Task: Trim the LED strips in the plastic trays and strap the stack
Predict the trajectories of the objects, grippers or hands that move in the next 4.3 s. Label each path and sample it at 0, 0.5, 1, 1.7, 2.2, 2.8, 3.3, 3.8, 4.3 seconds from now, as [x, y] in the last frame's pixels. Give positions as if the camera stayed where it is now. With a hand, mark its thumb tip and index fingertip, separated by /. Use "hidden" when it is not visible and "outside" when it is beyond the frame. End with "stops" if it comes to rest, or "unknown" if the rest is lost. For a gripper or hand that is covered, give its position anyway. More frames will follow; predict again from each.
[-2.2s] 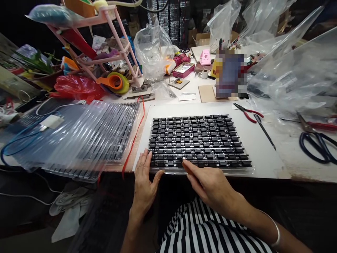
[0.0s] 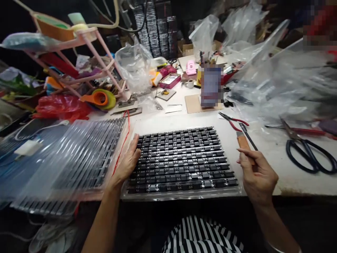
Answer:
orange-handled knife: [244, 146] [247, 148] [259, 138] [218, 127] [216, 128] [223, 124] [217, 129] [225, 120] [267, 156]
left hand: [140, 149]/[138, 135] [115, 168]/[123, 154] [152, 185]/[151, 168] [226, 167]/[214, 149] [227, 167]/[213, 148] [224, 166]/[214, 149] [223, 165]/[213, 149] [182, 169]/[179, 151] [131, 194]/[121, 173]
right hand: [240, 156]/[238, 150] [240, 158]/[241, 148] [276, 130]/[259, 129] [216, 124]/[213, 115] [210, 128]/[211, 119] [223, 117]/[217, 109] [216, 125]/[211, 120] [225, 116]/[223, 107] [260, 152]/[277, 133]

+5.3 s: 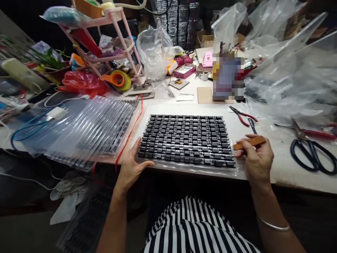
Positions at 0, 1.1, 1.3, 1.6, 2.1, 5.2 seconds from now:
clear ribbed plastic tray lid: [84, 130] [84, 130] [84, 130] [84, 130] [84, 130] [189, 140]
left hand: [154, 160]/[140, 137] [149, 158]/[139, 138] [151, 158]/[142, 139] [152, 158]/[143, 138] [152, 158]/[143, 138] [145, 127]/[147, 125]
right hand: [243, 140]/[247, 136] [227, 165]/[239, 142] [211, 171]/[221, 147] [185, 177]/[188, 154] [193, 170]/[195, 149] [225, 133]/[225, 127]

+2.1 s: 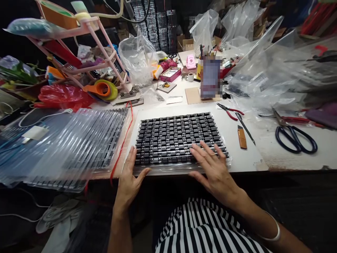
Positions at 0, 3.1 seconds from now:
clear ribbed plastic tray lid: [74, 142] [183, 142]
left hand: [149, 166]/[136, 147] [138, 135]/[140, 133]
right hand: [191, 172]/[191, 150] [216, 130]/[216, 124]

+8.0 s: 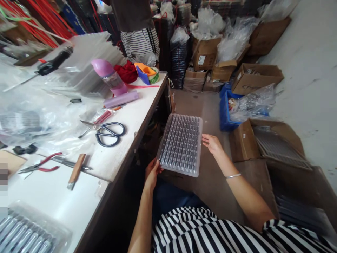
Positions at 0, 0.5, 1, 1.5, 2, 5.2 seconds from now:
right hand: [203, 133]/[202, 134] [204, 132]/[202, 133] [203, 130]/[200, 131] [201, 130]/[199, 132] [203, 132]/[203, 132] outside

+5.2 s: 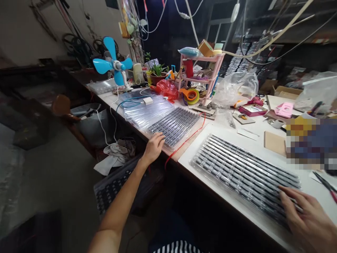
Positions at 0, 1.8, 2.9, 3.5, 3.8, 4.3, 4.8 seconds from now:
plastic tray of black LED strips: [175, 126] [160, 142] [164, 156] [248, 172] [248, 174] [267, 191] [261, 186]
left hand: [164, 140]/[167, 136] [146, 161]/[139, 162] [133, 152]/[134, 145] [212, 147]/[210, 139] [210, 151]/[209, 141] [212, 165]/[215, 156] [210, 142]/[208, 136]
right hand: [279, 195]/[275, 187] [275, 199]/[272, 191] [212, 155]/[208, 138] [315, 204]/[310, 197] outside outside/[320, 197] [334, 224]/[316, 196]

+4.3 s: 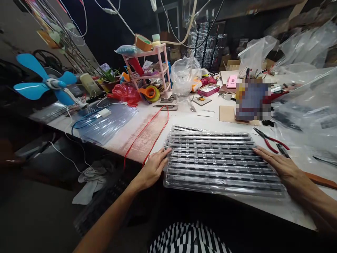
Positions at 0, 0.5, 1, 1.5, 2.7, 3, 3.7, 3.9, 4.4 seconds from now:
plastic tray of black LED strips: [217, 162] [212, 160] [212, 159] [212, 157] [210, 166] [213, 130] [206, 150] stops
left hand: [169, 159]/[172, 148] [163, 137]/[163, 132] [166, 128]/[167, 128] [173, 118]/[176, 118] [163, 169]/[170, 158] [153, 125]/[158, 126] [170, 138]/[168, 135] [168, 135]/[168, 133] [165, 138]/[166, 132]
right hand: [269, 164]/[254, 149] [264, 166]/[251, 149] [262, 165]/[252, 149] [260, 166]/[253, 149] [264, 167]/[253, 150] [290, 143]/[276, 140] [252, 161]/[251, 155] [249, 157]/[250, 153] [246, 154]/[252, 148]

